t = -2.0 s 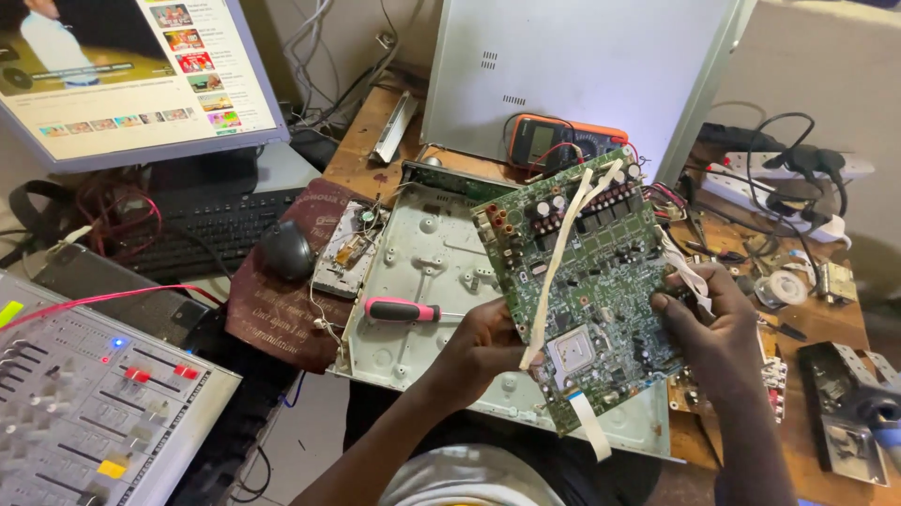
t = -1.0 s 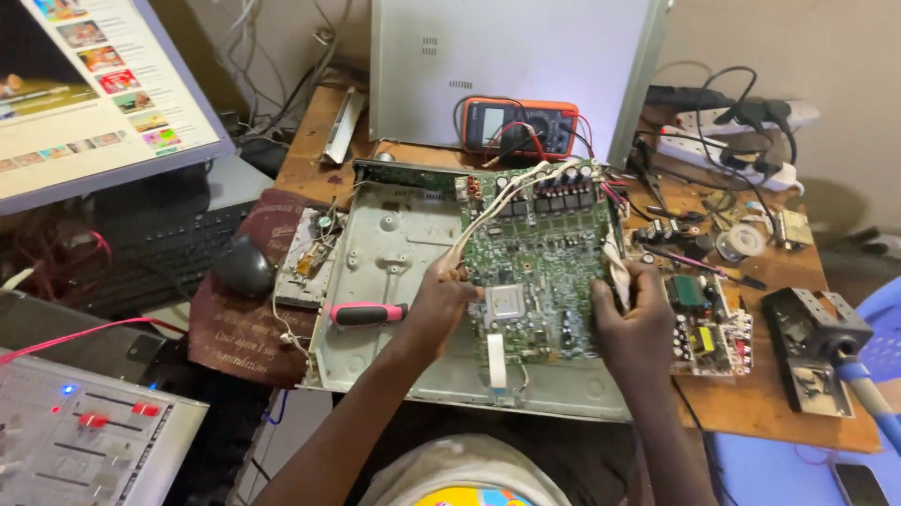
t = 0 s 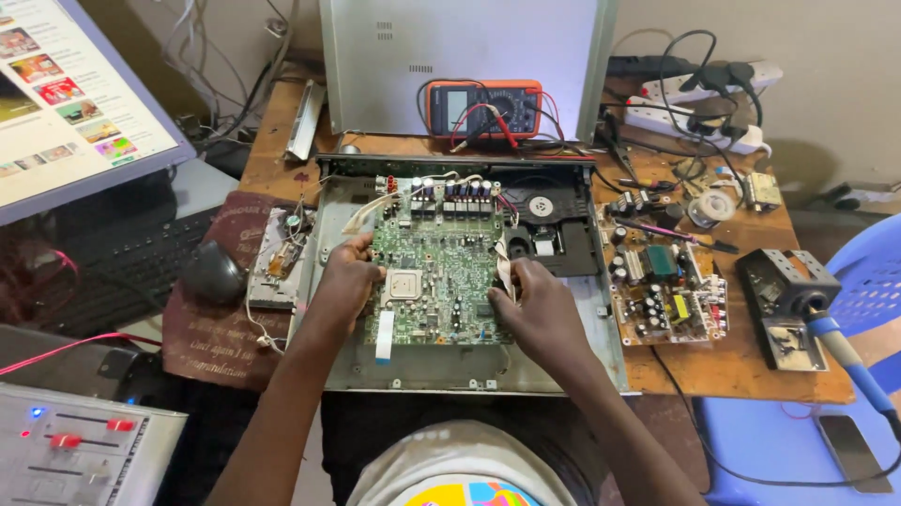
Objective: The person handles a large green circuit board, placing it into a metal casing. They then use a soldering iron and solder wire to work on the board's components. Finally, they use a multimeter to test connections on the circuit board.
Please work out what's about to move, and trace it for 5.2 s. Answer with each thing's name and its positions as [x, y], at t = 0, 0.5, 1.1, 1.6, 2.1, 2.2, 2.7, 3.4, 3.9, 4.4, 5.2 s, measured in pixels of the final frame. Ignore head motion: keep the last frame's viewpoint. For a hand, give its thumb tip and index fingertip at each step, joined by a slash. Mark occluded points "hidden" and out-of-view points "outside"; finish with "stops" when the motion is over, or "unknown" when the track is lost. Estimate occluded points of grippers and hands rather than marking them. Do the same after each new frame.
large green circuit board with ribbon cables: [439, 263] [401, 258] [382, 258] stops
power supply board with green underside: [655, 285] [655, 285] [655, 285] [673, 272] [688, 271] [694, 265] [669, 245] [645, 247] [573, 239] [565, 250] [567, 274]
left hand: [381, 274]/[372, 236] [357, 281]/[337, 238] [453, 260]/[441, 226] [639, 281]/[648, 241] [649, 267]/[675, 233] [660, 273]/[690, 230] [619, 236]/[600, 212] [571, 216]/[570, 197] [507, 219]/[518, 183] [513, 212]/[524, 196] [508, 224]/[504, 221]
right hand: [495, 295]/[506, 283] [453, 281]/[466, 273] [461, 284]/[474, 255] [648, 292]/[698, 255] [660, 289]/[706, 250] [666, 290]/[716, 250] [693, 273]/[682, 261] [681, 277]/[649, 263] [636, 282]/[621, 289] [607, 283]/[597, 262] [613, 302]/[604, 275]

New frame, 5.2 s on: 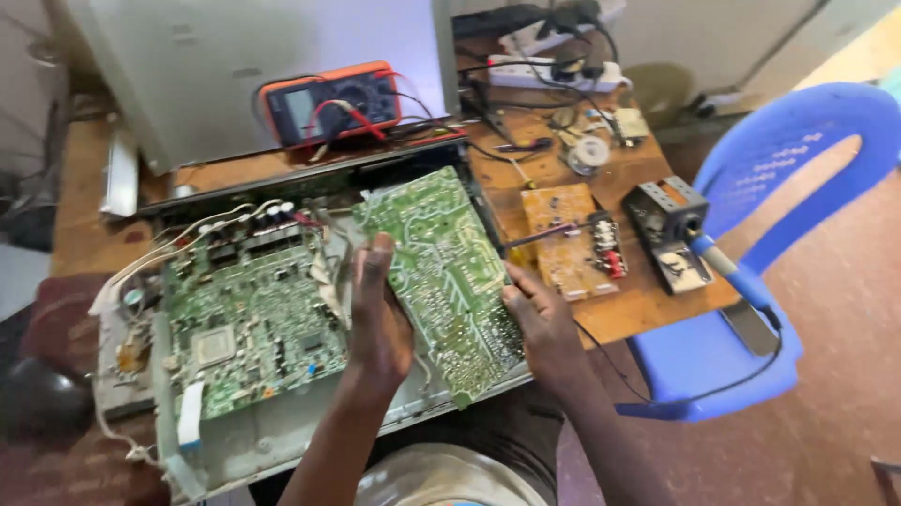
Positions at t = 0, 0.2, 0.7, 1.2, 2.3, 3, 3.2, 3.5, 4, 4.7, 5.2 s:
power supply board with green underside: [445, 285] [475, 285] [558, 319] [559, 333] [524, 332] [460, 333] [462, 334] [467, 330] [462, 334] [448, 326] [448, 326]
blue and grey soldering iron: [721, 263] [721, 263] [721, 263] [728, 272] [769, 309] [705, 281] [670, 281] [630, 275] [624, 265] [684, 192] [669, 188]
left hand: [372, 244]/[377, 234] [456, 276]/[430, 242] [537, 277]/[520, 258] [541, 288]/[519, 270] [499, 287]/[483, 271] [428, 294]/[419, 290] [427, 294]/[409, 276] [434, 291]/[401, 277] [422, 275]/[385, 266] [532, 83]/[532, 77] [541, 38]/[538, 28]
right hand: [509, 289]/[495, 262] [536, 297]/[519, 267] [711, 288]/[700, 280] [747, 276]/[740, 270] [785, 322]/[792, 309] [720, 306]/[719, 285] [691, 316]/[691, 289] [657, 290]/[644, 271] [646, 278]/[633, 258] [700, 207]/[694, 192] [689, 200]/[685, 195]

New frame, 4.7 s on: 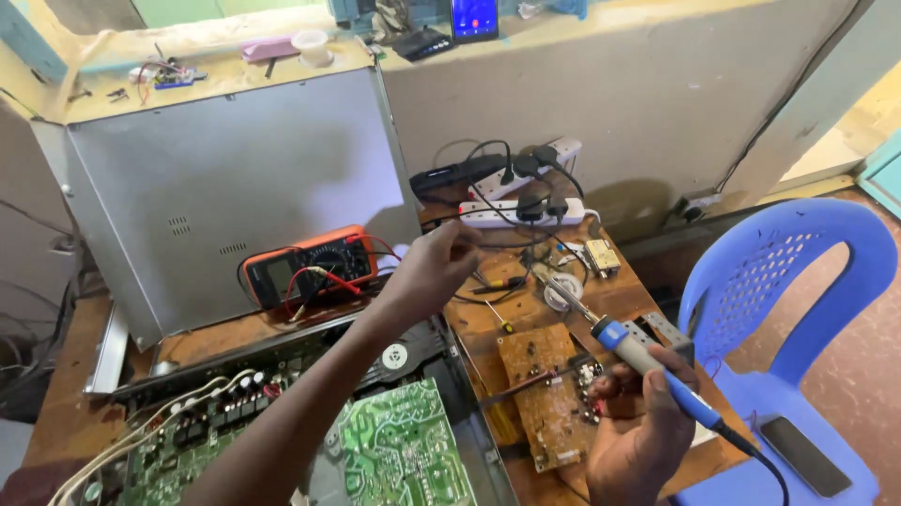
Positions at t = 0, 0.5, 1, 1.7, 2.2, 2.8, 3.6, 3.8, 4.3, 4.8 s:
blue and grey soldering iron: [636, 356] [634, 334] [652, 327] [653, 337] [553, 424] [522, 479] [499, 471] [514, 474] [661, 457] [697, 445]
left hand: [475, 252]/[479, 242] [505, 184]/[501, 176] [506, 182]/[506, 183] [526, 182]/[517, 194] [382, 463]/[383, 429] outside outside outside [516, 331]/[524, 311] [560, 303]/[567, 277]
right hand: [655, 373]/[650, 352] [656, 348]/[655, 338] [668, 342]/[667, 329] [674, 356]/[672, 339] [582, 437]/[570, 410] [553, 481]/[533, 459] [525, 471]/[511, 452] [543, 484]/[530, 458] [693, 485]/[675, 453] [725, 473]/[704, 442]

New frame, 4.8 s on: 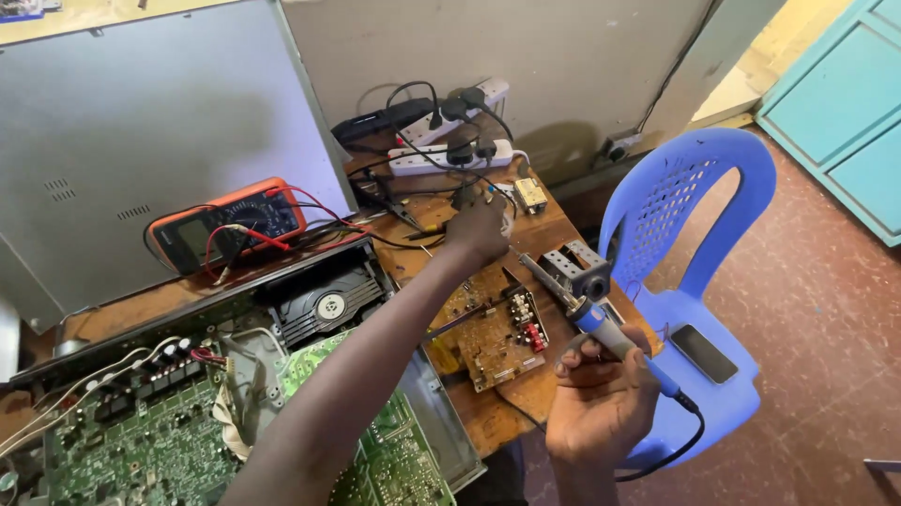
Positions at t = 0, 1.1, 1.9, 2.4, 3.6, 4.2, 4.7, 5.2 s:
blue and grey soldering iron: [610, 336] [435, 399] [430, 427] [425, 431] [420, 437] stops
solder wire spool: [498, 222] [232, 438] [263, 455] stops
left hand: [496, 237]/[501, 213] [225, 477]/[239, 406] [281, 486]/[243, 442] [279, 489]/[244, 440] [276, 490]/[242, 443] stops
right hand: [632, 355]/[617, 334] [455, 412]/[451, 391] [449, 447]/[450, 416] [447, 451]/[445, 421] [443, 455]/[440, 431] stops

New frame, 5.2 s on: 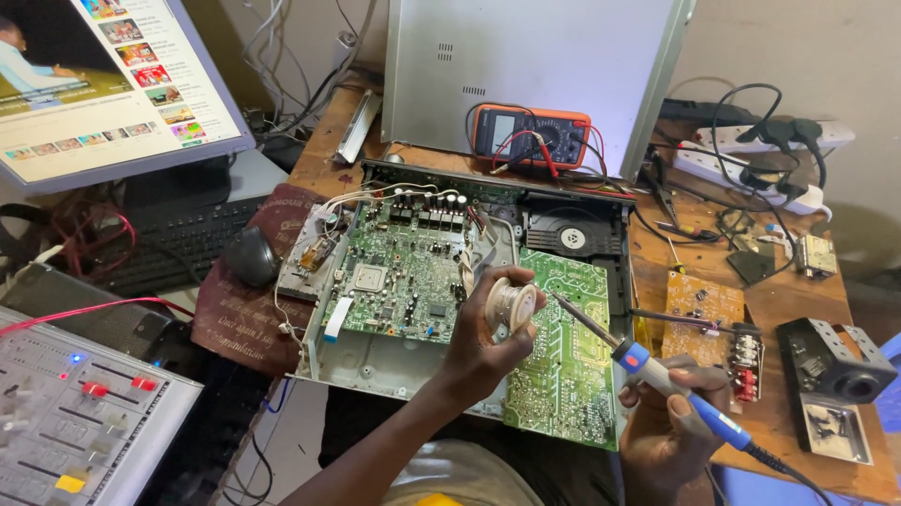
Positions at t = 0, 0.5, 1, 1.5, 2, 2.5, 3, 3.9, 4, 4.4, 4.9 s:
blue and grey soldering iron: [656, 375] [682, 371] [736, 382] [753, 382] [719, 371] [827, 423] outside outside outside [885, 451] [881, 443]
solder wire spool: [512, 306] [507, 305] [515, 314] [527, 319] [547, 342] [574, 336] [732, 259] [729, 269] stops
left hand: [531, 332]/[533, 286] [530, 327]/[526, 280] [537, 336]/[535, 285] [547, 344]/[552, 290] [565, 367]/[577, 315] [585, 368]/[608, 315] [724, 288]/[747, 249] [743, 288]/[726, 252] [735, 287]/[731, 254] [725, 278]/[723, 241] [724, 285]/[725, 251]
right hand: [672, 404]/[676, 383] [701, 395]/[701, 376] [751, 408]/[747, 387] [770, 404]/[760, 383] [734, 389]/[733, 373] [842, 449]/[842, 427] outside outside outside [897, 465]/outside [845, 471]/[856, 463]

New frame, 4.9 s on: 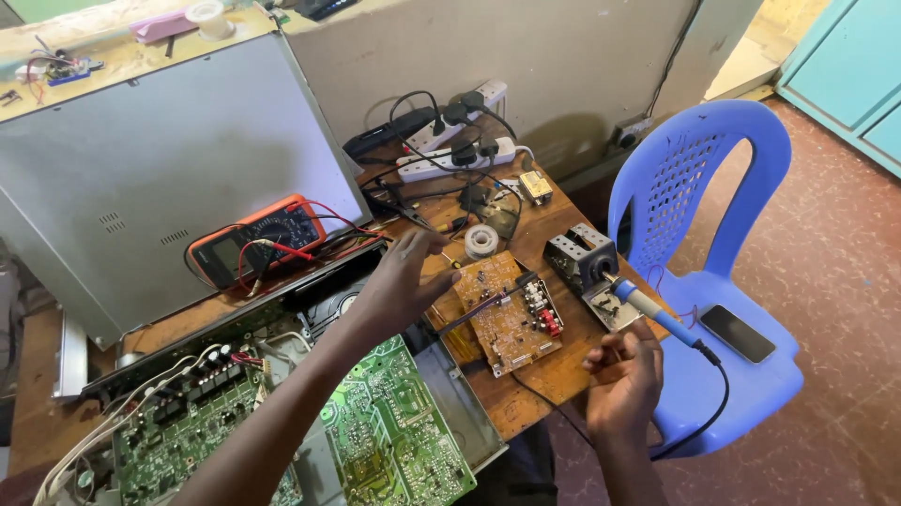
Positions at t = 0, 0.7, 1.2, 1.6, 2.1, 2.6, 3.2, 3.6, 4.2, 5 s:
power supply board with green underside: [391, 436] [388, 420] [354, 433] [316, 417] [255, 459] [242, 460] [276, 443] [264, 491] [261, 500] [299, 485]
left hand: [459, 276]/[448, 244] [349, 467]/[316, 416] [303, 491]/[280, 433] [244, 421]/[253, 372] [189, 456]/[237, 381] [197, 441]/[235, 383] [220, 469]/[259, 384] outside/[223, 419] [190, 491]/[239, 407] outside/[222, 444]
right hand: [630, 340]/[635, 326] [405, 403]/[417, 357] [380, 436]/[390, 367] [328, 460]/[341, 400] outside outside outside/[288, 484] [280, 472]/[286, 405] [246, 462]/[238, 408] [271, 503]/[265, 474]

